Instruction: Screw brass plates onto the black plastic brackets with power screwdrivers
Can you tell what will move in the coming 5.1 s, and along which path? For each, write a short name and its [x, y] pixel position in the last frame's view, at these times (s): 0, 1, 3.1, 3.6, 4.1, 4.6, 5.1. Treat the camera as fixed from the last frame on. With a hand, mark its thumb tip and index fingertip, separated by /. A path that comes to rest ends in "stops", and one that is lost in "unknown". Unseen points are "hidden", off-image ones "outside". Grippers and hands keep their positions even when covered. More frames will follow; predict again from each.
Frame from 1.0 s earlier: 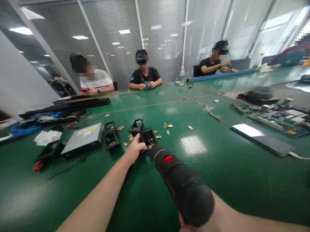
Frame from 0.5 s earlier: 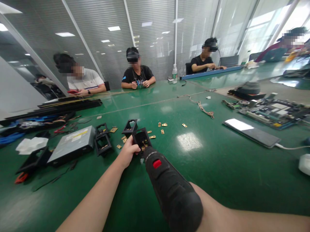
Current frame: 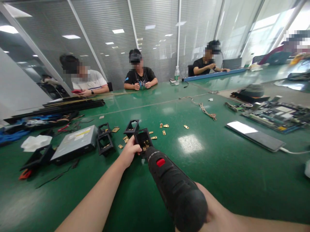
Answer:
black power screwdriver with red switch: [175, 188] hidden [184, 171] [185, 172] stops

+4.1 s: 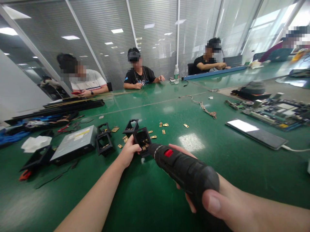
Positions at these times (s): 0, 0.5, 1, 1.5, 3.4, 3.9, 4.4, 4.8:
right hand: [210, 200]/[161, 147] [177, 207]/[154, 141] [205, 208]/[159, 147] [206, 207]/[160, 147] [184, 225]/[160, 149] [185, 225]/[159, 150] [185, 222]/[159, 150] [205, 216]/[161, 149]

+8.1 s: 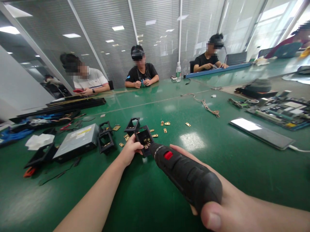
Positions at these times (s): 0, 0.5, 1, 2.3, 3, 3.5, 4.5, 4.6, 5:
right hand: [190, 228]/[160, 148] [210, 219]/[161, 148] [209, 217]/[161, 147] [214, 229]/[161, 150] [206, 221]/[161, 149] [208, 223]/[161, 149] [208, 227]/[159, 151] [207, 227]/[158, 150] [208, 222]/[159, 149]

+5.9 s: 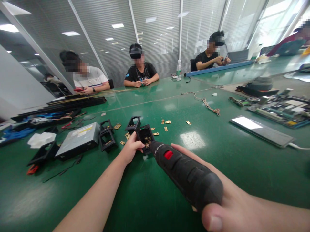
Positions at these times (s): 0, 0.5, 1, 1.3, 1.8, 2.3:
right hand: [212, 214]/[162, 147] [206, 220]/[166, 146] outside/[169, 147] outside/[169, 147] [214, 225]/[161, 148] unknown

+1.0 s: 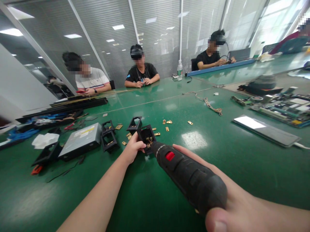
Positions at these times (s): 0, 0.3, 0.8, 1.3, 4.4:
right hand: outside/[171, 147] outside/[170, 147] [218, 227]/[163, 148] unknown

